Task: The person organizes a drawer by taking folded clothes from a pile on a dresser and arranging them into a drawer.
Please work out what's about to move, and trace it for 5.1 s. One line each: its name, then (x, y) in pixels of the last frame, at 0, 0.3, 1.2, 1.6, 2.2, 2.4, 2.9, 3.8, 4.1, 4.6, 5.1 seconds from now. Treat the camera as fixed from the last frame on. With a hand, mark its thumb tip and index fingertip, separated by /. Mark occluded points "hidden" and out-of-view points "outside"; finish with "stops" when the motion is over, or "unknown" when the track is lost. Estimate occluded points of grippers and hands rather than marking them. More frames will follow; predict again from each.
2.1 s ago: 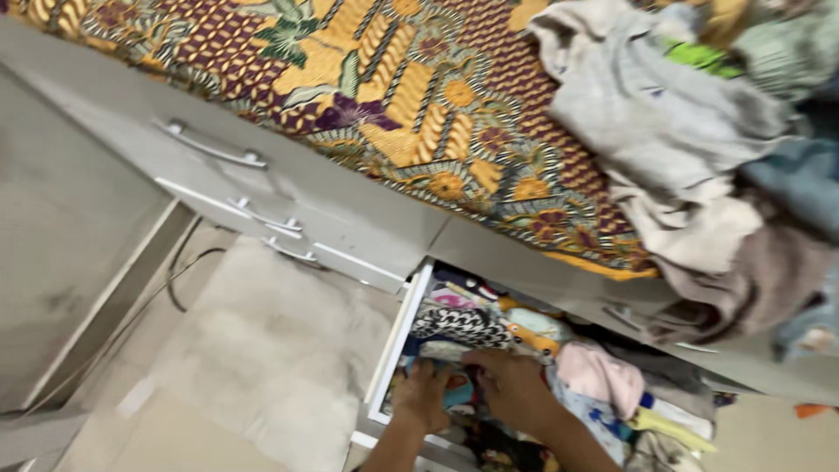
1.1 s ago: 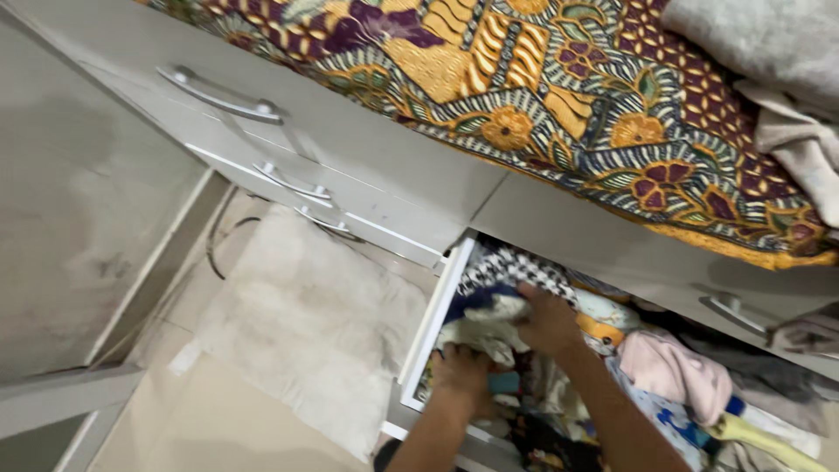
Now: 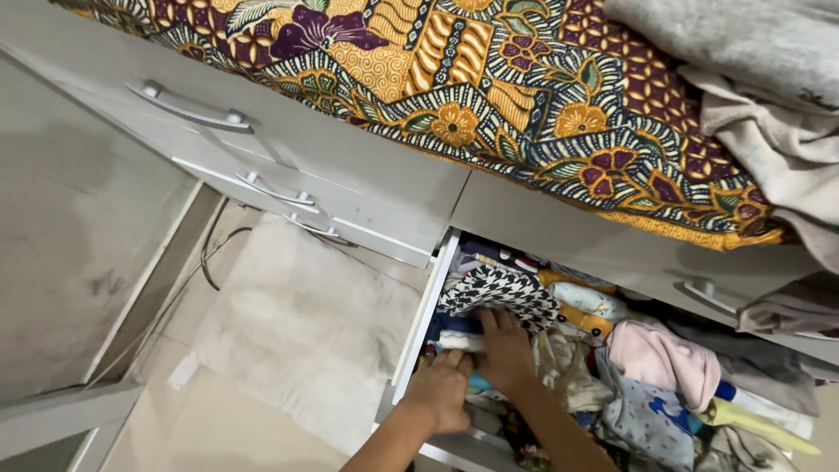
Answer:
black and white houndstooth garment: (498, 294) (493, 294) (453, 314) (451, 314) (479, 316) (479, 316) (479, 316) (479, 316) (479, 316) (494, 302) (493, 302)
cream patterned folded garment: (569, 370) (569, 370) (569, 370) (569, 370) (569, 370) (569, 370) (616, 336) (540, 364) (479, 390) (451, 389) (459, 405)
left hand: (463, 415)/(463, 370) (474, 369)/(483, 327) (489, 398)/(481, 346) (483, 410)/(485, 347) (495, 406)/(497, 313) (474, 392)/(494, 314) (477, 399)/(495, 311) (438, 393)/(475, 338) (442, 361)/(497, 319) (450, 356)/(498, 308) (454, 363)/(496, 307)
right hand: (478, 352)/(479, 311) (509, 337)/(506, 310) (478, 326)/(465, 302) (462, 304)/(459, 303) (506, 358)/(496, 320) (557, 389)/(534, 340) (605, 347)/(602, 338) (521, 383)/(539, 354) (461, 429)/(462, 376) (453, 421)/(427, 383) (473, 428)/(451, 387)

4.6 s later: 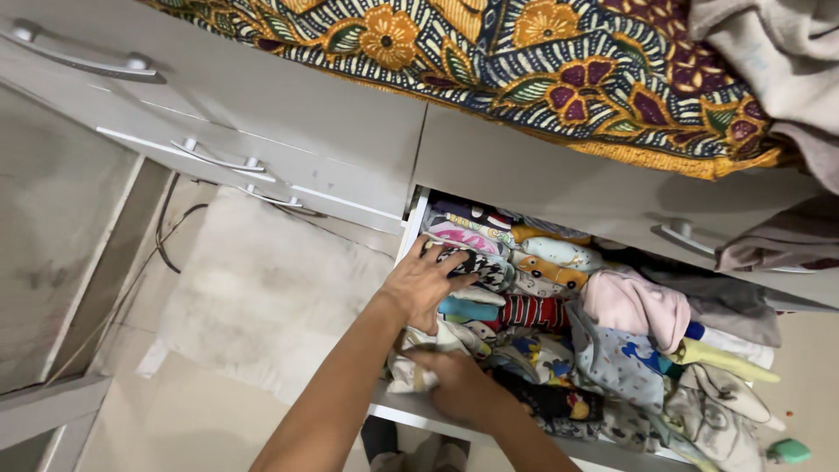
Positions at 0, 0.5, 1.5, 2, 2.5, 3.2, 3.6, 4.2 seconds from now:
cream patterned folded garment: (422, 359) (434, 377) (429, 358) (419, 354) (408, 350) stops
black garment with colorful print: (551, 399) (551, 399) (551, 399) (533, 390) (546, 382) outside hidden hidden
navy garment with gray print: hidden hidden hidden hidden hidden (533, 397) (528, 379) (583, 378)
left hand: (426, 328)/(475, 275) (431, 335)/(472, 274) (431, 334)/(475, 277) (480, 384)/(491, 294) (516, 409)/(528, 362) (501, 393)/(501, 367) (490, 372)/(490, 364) (567, 301)/(571, 305)
right hand: (432, 394)/(404, 357) (453, 400)/(429, 360) (451, 378)/(442, 361) (556, 415)/(542, 374) (552, 390)/(550, 376) outside unknown

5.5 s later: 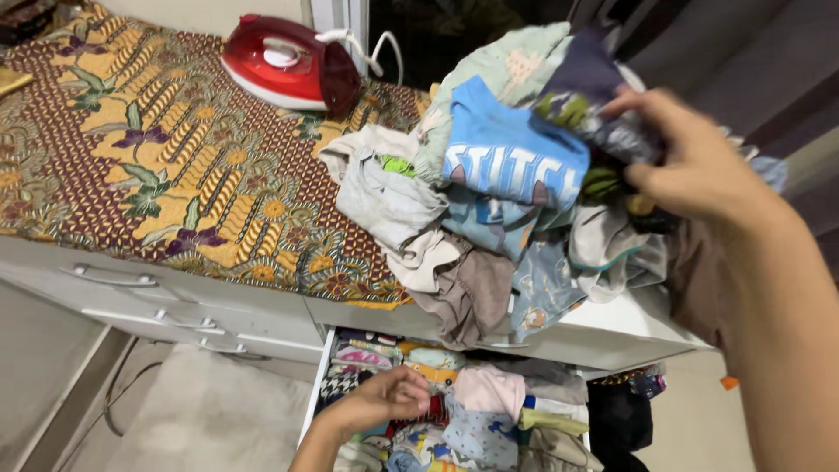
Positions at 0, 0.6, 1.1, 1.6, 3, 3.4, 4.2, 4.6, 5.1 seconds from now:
bundle of yellow, white and blue cartoon-print clothes: (422, 448) (432, 425) (437, 421) (444, 411) (447, 388) (425, 422) (387, 410) (387, 419) (390, 407)
left hand: (418, 406)/(423, 385) (414, 449)/(416, 414) (422, 439)/(418, 404) (421, 443)/(433, 419) (410, 460)/(426, 437) (418, 440)/(418, 415) (351, 399)/(376, 385) (357, 397)/(383, 393) (354, 388)/(389, 389)
right hand: (652, 158)/(635, 100) (453, 434)/(436, 410) (449, 433)/(446, 400) (457, 397)/(464, 401) (461, 388)/(459, 364) (433, 459)/(424, 395) (415, 411)/(416, 372) (423, 399)/(412, 393) (379, 468)/(369, 404)

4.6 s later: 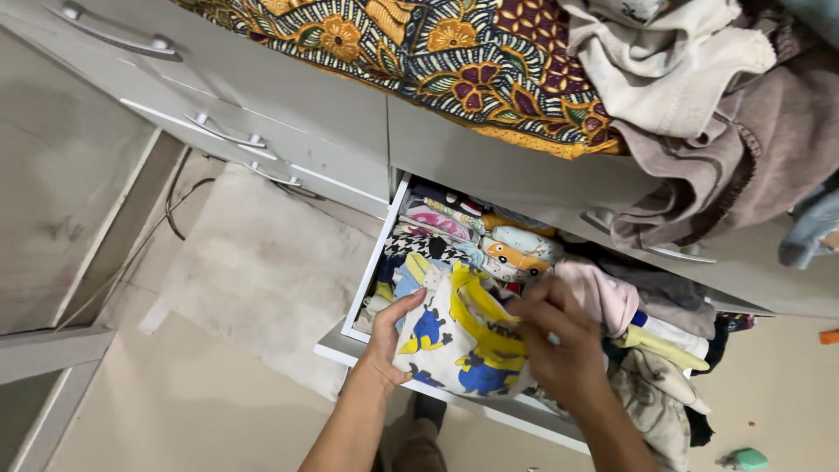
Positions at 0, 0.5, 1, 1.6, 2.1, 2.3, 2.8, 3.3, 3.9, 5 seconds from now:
bundle of yellow, white and blue cartoon-print clothes: (461, 330) (466, 316) (470, 310) (497, 328) (600, 322) (593, 326) (538, 316) (584, 324) (545, 305) (479, 327)
gray striped folded garment: (489, 330) (489, 330) (489, 330) (489, 330) (489, 330) (489, 330) (489, 330) (510, 329) (510, 372) (498, 368)
left hand: (420, 292)/(452, 294) (417, 279)/(461, 291) (416, 289)/(461, 293) (464, 305)/(499, 319) (435, 255)/(470, 278) (458, 321)/(470, 314) (472, 318)/(485, 301) (480, 353)/(481, 314) (458, 382)/(495, 376) (456, 369)/(456, 360)
right hand: (519, 320)/(508, 309) (442, 387)/(445, 309) (474, 338)/(481, 283) (507, 356)/(523, 301) (596, 334)/(604, 312) (600, 344)/(606, 313) (556, 328)/(562, 303) (592, 335)/(600, 316) (541, 319)/(566, 277) (476, 353)/(467, 311)

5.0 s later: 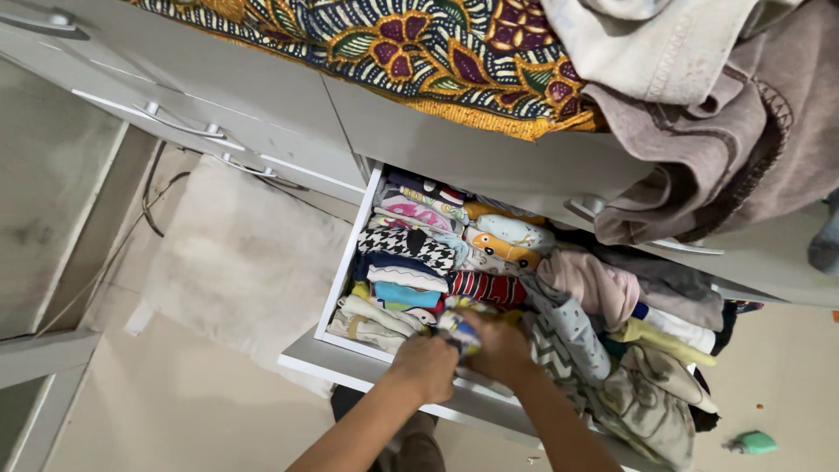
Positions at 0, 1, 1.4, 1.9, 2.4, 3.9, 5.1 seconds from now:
bundle of yellow, white and blue cartoon-print clothes: (469, 328) (496, 367) (498, 362) (494, 333) (483, 310) stops
red striped folded garment: (488, 288) (463, 303) (478, 307) (486, 291) (484, 279) stops
gray striped folded garment: (480, 380) hidden hidden hidden (484, 343) (481, 337) (474, 362)
left hand: (441, 376)/(442, 366) (484, 395)/(467, 344) (471, 366)/(471, 337) (469, 354)/(480, 298) (455, 365)/(451, 326) (466, 355)/(469, 329) (475, 360)/(475, 358)
right hand: (464, 357)/(455, 312) (485, 324)/(479, 290) (495, 356)/(485, 295) (489, 368)/(498, 283) (485, 337)/(499, 273) (473, 325)/(473, 339) (506, 219)/(523, 208)

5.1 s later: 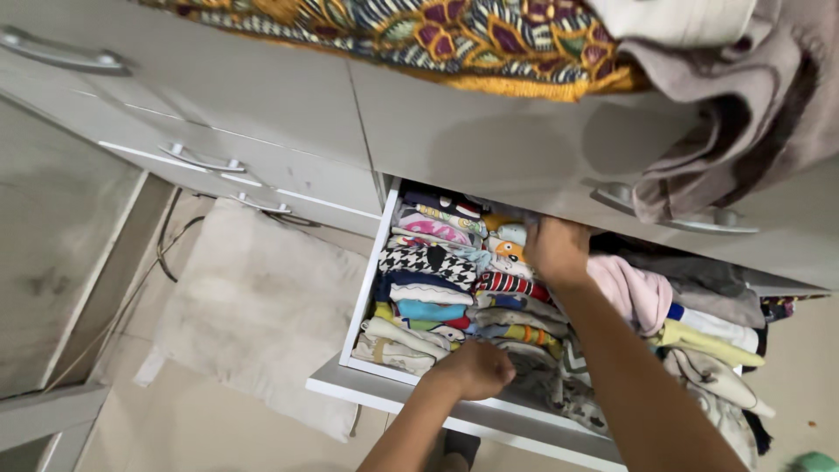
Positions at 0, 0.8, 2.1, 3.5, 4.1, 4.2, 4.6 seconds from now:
blue and white striped shorts: hidden (549, 301) outside outside outside outside hidden
light blue dotted garment: (614, 341) (614, 341) (614, 341) (580, 335) (554, 313) (565, 325) (567, 311)
pale pink garment: (632, 290) (632, 290) (632, 290) (632, 290) (632, 290) (623, 269) (627, 261)
left hand: (508, 375)/(507, 374) (555, 330)/(515, 308) (661, 23)/outside (561, 359)/(564, 348) (573, 331)/(546, 317) (564, 329)/(544, 320) (556, 331)/(541, 319)
right hand: (526, 229)/(542, 217) outside unknown

